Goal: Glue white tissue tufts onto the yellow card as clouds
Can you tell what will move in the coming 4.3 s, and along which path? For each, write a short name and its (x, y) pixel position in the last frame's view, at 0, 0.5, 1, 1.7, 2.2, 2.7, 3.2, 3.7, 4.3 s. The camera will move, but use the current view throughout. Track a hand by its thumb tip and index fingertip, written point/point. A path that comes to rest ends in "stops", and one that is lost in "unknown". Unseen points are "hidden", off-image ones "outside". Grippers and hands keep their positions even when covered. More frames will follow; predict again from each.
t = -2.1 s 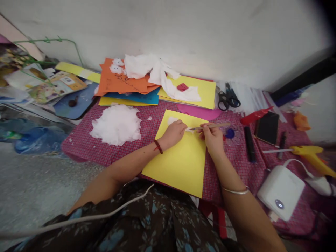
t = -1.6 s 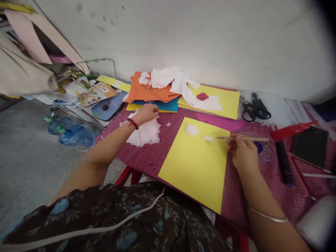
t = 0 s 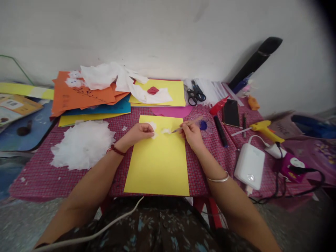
wooden-handled brush: (187, 125) (184, 125) (186, 125) (185, 125) (190, 124) (193, 124) (197, 123) (187, 126) (184, 127)
small white tissue piece: (154, 135) (155, 137) (155, 136) (155, 136) (167, 137) (169, 132) (170, 132) (168, 132) (166, 133)
left hand: (155, 136)/(152, 135) (156, 136)/(153, 136) (156, 135)/(153, 136) (156, 135)/(153, 136) (168, 136)/(165, 139) (170, 129)/(168, 132) (169, 131)/(168, 133) (168, 128)/(167, 124) (159, 139)/(160, 141)
right hand: (181, 124)/(181, 126) (179, 123)/(179, 126) (182, 122)/(180, 125) (180, 122)/(179, 125) (185, 121)/(183, 124) (187, 122)/(184, 125) (190, 121)/(188, 124) (180, 125)/(178, 127) (177, 126)/(175, 129)

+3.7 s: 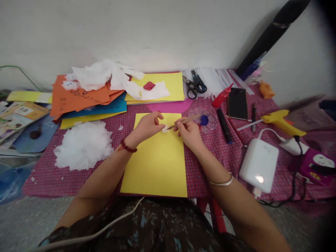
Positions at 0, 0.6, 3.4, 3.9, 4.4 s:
left hand: (163, 126)/(163, 121) (156, 138)/(157, 139) (43, 159)/(38, 157) (45, 163)/(37, 161) (44, 164)/(35, 161)

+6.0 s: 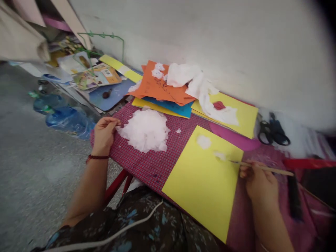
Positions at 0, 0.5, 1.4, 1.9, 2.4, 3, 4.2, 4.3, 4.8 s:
wooden-handled brush: (260, 167) (259, 167) hidden hidden (289, 171) (261, 173) (252, 168) (253, 168) (256, 169)
small white tissue piece: (119, 130) (116, 130) (117, 134) (116, 134) (162, 146) (209, 156) (208, 159) (209, 159) (217, 162)
left hand: (117, 122)/(114, 121) (118, 119)/(113, 116) (115, 131)/(115, 127) (117, 138)/(115, 136) (161, 145)/(159, 146) (214, 154)/(212, 155) (203, 158)/(206, 161) (204, 158)/(206, 161) (220, 161)/(216, 160)

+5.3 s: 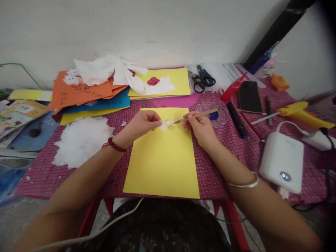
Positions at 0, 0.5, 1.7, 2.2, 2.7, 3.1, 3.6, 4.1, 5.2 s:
wooden-handled brush: (195, 116) (201, 115) (187, 125) (195, 118) (193, 120) (193, 119) (192, 120) (192, 117) (195, 117)
small white tissue piece: (164, 127) (171, 126) stops
left hand: (163, 125)/(160, 126) (167, 122)/(166, 125) (162, 126)/(170, 119) (168, 126)/(170, 129) (164, 124)/(170, 126) (168, 125)/(170, 128) (167, 123)/(169, 125) (161, 124)/(171, 124) (164, 124)/(173, 123)
right hand: (186, 114)/(185, 119) (192, 111)/(189, 116) (178, 125)/(175, 127) (185, 116)/(185, 122) (183, 118)/(182, 124) (184, 117)/(183, 123) (181, 118)/(181, 123) (182, 116)/(182, 120) (186, 116)/(185, 120)

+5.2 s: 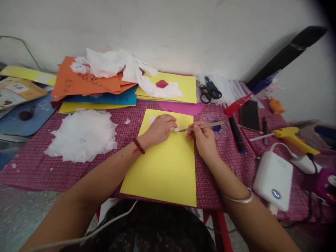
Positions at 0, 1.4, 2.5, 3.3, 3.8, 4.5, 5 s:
wooden-handled brush: (201, 127) (205, 127) (195, 133) (196, 129) (203, 128) (197, 128) (199, 126)
left hand: (168, 129)/(177, 129) (168, 128)/(176, 125) (169, 117)/(167, 119) (176, 131)/(174, 133) (172, 125)/(175, 124) (172, 128)/(172, 131) (170, 128)/(171, 131)

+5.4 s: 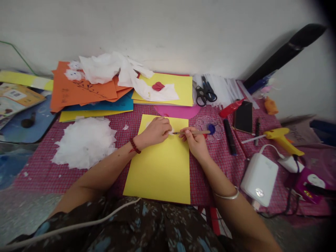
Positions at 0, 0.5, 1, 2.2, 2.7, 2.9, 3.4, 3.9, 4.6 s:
wooden-handled brush: (191, 132) (198, 130) (199, 129) (200, 134) (201, 133) (201, 133) (200, 133) (200, 133) (191, 135)
small white tissue piece: hidden hidden hidden hidden hidden hidden (110, 151) (117, 140) (162, 134)
left hand: (167, 131)/(170, 133) (158, 120)/(162, 122) (161, 115)/(159, 118) (23, 163)/(26, 171) (100, 162)/(109, 153) (104, 158)/(114, 148) (107, 152)/(111, 153) (109, 141)/(112, 144) (159, 134)/(159, 134)
right hand: (185, 129)/(181, 133) (196, 125)/(189, 129) (197, 126)/(192, 129) (195, 131)/(192, 132) (195, 129)/(192, 132) (195, 129)/(192, 132) (194, 130)/(191, 132) (196, 128)/(193, 131) (184, 133)/(183, 133)

